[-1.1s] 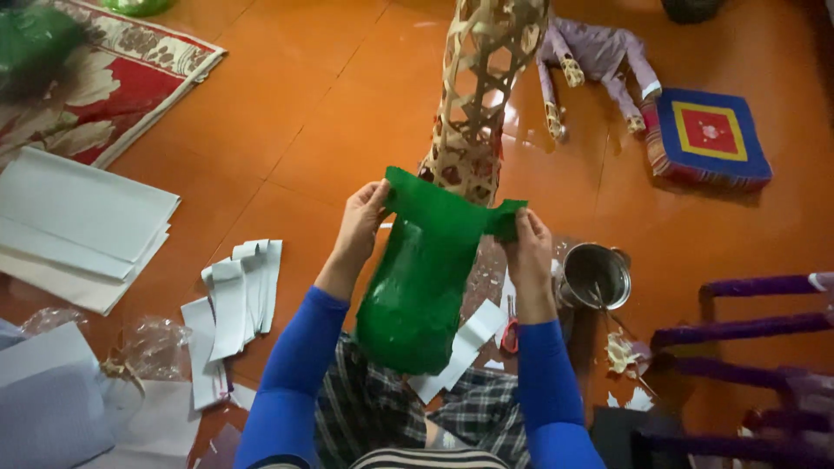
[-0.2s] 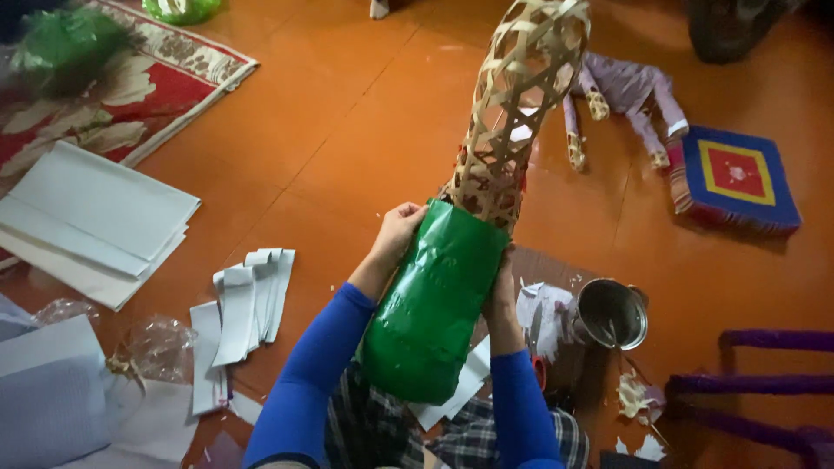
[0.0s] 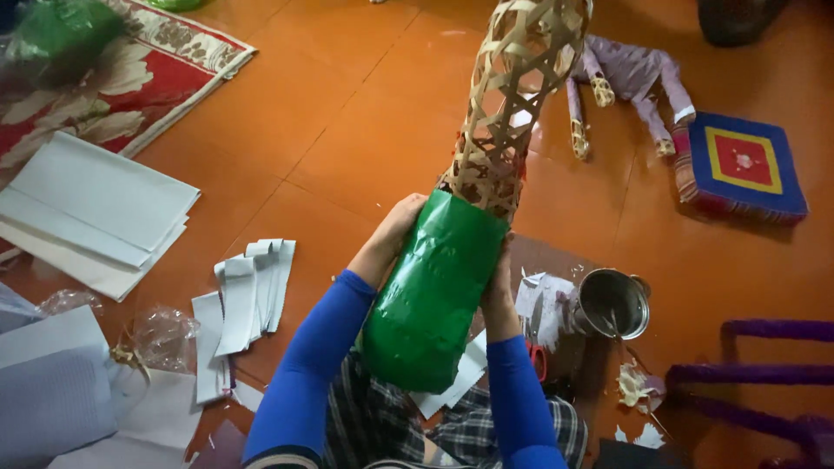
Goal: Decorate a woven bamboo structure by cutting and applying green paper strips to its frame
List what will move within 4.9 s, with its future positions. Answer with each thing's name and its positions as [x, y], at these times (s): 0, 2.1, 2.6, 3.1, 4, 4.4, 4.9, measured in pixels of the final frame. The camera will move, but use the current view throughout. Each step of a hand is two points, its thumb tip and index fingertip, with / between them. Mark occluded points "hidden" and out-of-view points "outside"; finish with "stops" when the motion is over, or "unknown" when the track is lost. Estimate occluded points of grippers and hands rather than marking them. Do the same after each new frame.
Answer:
woven bamboo horse frame: [476, 195] [523, 188] [544, 247] [543, 221] [558, 208] [550, 215] [565, 225]
left hand: [434, 198]/[433, 205] [443, 237]/[439, 216] [461, 284]/[457, 266] [468, 284]/[463, 262] [463, 286]/[462, 246] [502, 273]/[486, 210] [476, 255]/[488, 203]

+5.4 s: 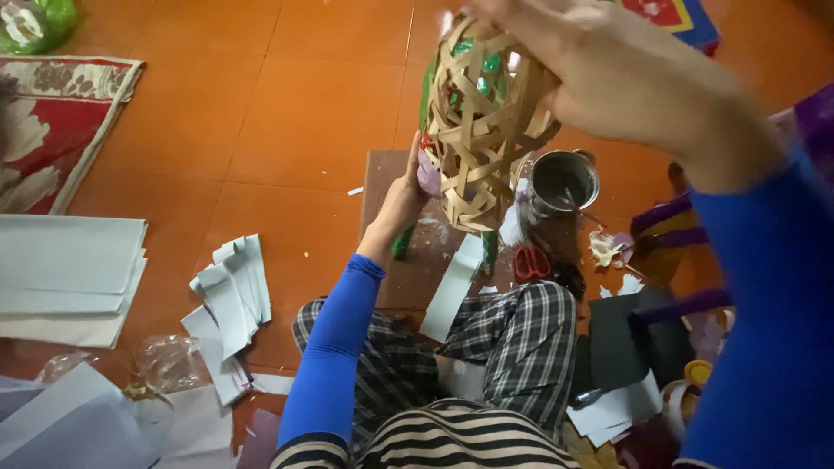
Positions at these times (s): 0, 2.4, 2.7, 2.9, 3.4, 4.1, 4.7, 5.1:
woven bamboo horse frame: [480, 124] [432, 161] [422, 157] [409, 148] [478, 150] [501, 155] [480, 152] [480, 152]
green paper strip with white back: [452, 289] [452, 289] [452, 289] [452, 289] [452, 289] [452, 289] [446, 309] [450, 312]
thin glue stick: [580, 211] [580, 211] [580, 211] [580, 211] [580, 211] [587, 206] [590, 204] [547, 228]
left hand: [420, 194]/[411, 136] [421, 175]/[425, 150] [427, 190]/[421, 154] [406, 177]/[419, 163] [419, 220]/[412, 199] [408, 263]/[397, 244] [427, 340]/[429, 334] [433, 329]/[433, 323]

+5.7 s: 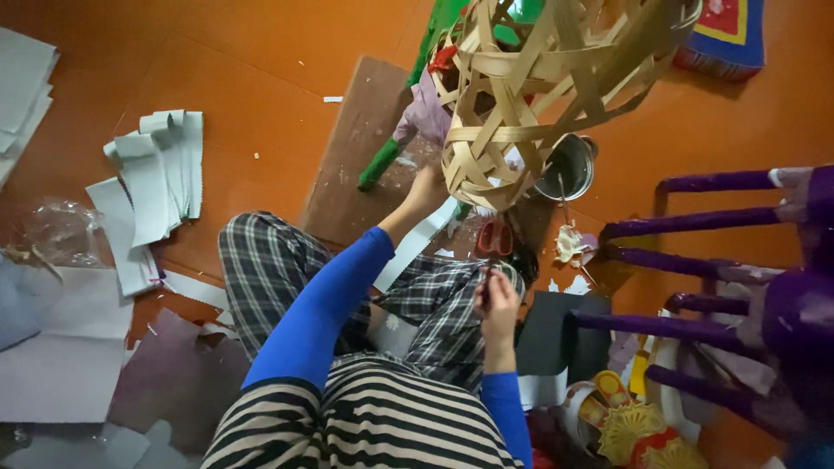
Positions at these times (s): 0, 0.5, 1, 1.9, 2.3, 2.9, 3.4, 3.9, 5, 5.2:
green paper strip with white back: [417, 244] [417, 244] [417, 244] [417, 244] [417, 244] [395, 231] [393, 224] [392, 224] [388, 227] [385, 223]
thin glue stick: [490, 267] [460, 253] [454, 256] [474, 287] [472, 291] [440, 278] [402, 213] [396, 243] [395, 208] [399, 208]
left hand: [463, 178]/[460, 174] [468, 180]/[465, 178] [465, 180]/[477, 173] [392, 227]/[374, 217] [379, 239]/[374, 236] [374, 243]/[371, 241] [382, 239]/[375, 221] [389, 261]/[393, 253] [390, 271]/[382, 247] [370, 268]/[377, 253]
right hand: [494, 273]/[489, 265] [464, 265]/[457, 257] [463, 264]/[459, 256] [481, 292]/[474, 282] [479, 295]/[472, 286] [446, 298]/[441, 289] [418, 244]/[414, 227] [407, 278]/[407, 263] [405, 240]/[404, 231] [404, 223]/[403, 238]

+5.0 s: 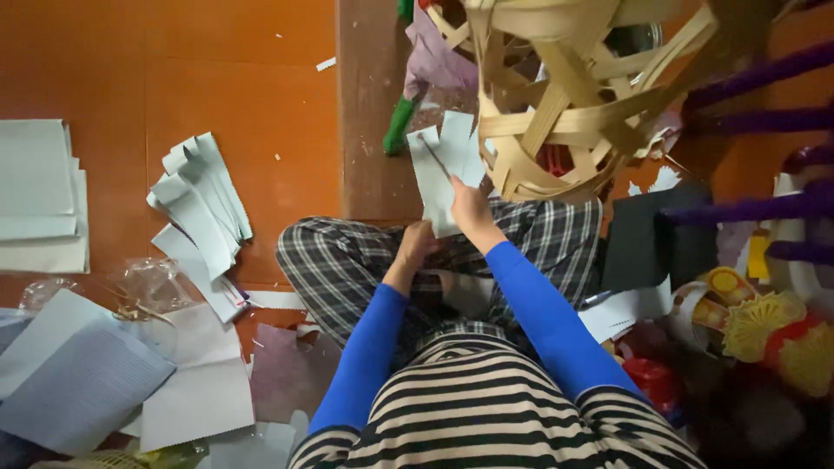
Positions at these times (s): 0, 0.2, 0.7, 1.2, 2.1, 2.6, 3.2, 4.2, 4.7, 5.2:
woven bamboo horse frame: [534, 72] [534, 72] [534, 72] [534, 72] [534, 72] outside outside [555, 59] stops
green paper strip with white back: [434, 180] [429, 175] [432, 176] [472, 195] [426, 50] [428, 52] [435, 64] [467, 74] stops
green paper strip with white back: [457, 143] [457, 143] [457, 143] [457, 143] [457, 143] [457, 143] [457, 143] [457, 143] [452, 171] [455, 159]
thin glue stick: [435, 159] [441, 158] [498, 203] [487, 196] [466, 184] [466, 184] [466, 184] [466, 184] [474, 150] [466, 224]
left hand: [451, 227]/[435, 205] [429, 229]/[432, 211] [428, 194]/[423, 190] [474, 208]/[467, 182] [389, 5]/[402, 6] outside [406, 44]/[408, 10] [415, 170]/[403, 165] [444, 208]/[426, 198] [462, 217]/[448, 205]
right hand: [457, 190]/[453, 179] [451, 174]/[455, 188] [507, 219]/[504, 210] [499, 192]/[499, 194] [596, 10]/[567, 5] [564, 19]/[567, 10] [524, 60]/[554, 29] [487, 216]/[487, 191] [495, 192]/[492, 167] [499, 258]/[491, 244]

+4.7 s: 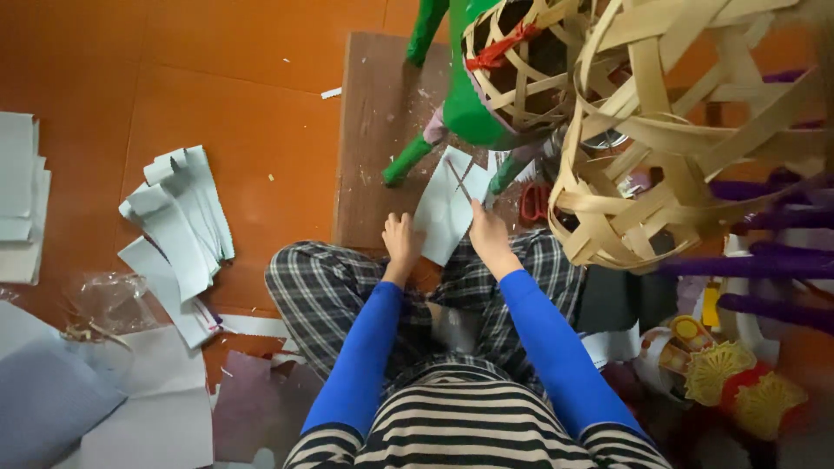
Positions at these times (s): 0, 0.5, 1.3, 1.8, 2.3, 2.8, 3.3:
green paper strip with white back: [440, 199] [443, 187] [448, 204] [453, 199] [461, 232] [433, 302] [470, 347]
thin glue stick: [460, 181] [449, 250] [458, 193] [478, 207] [502, 222] [597, 147] hidden
left hand: [425, 234]/[409, 223] [442, 244]/[430, 231] [443, 254]/[434, 225] [417, 241]/[424, 224] [426, 235]/[424, 224] [429, 231]/[428, 228] [478, 240]/[480, 236]
right hand: [476, 223]/[475, 198] [478, 286]/[470, 272] [471, 223]/[464, 208] [473, 204]/[473, 189] [517, 253]/[517, 239] [587, 162]/[608, 136] [482, 254]/[481, 233]

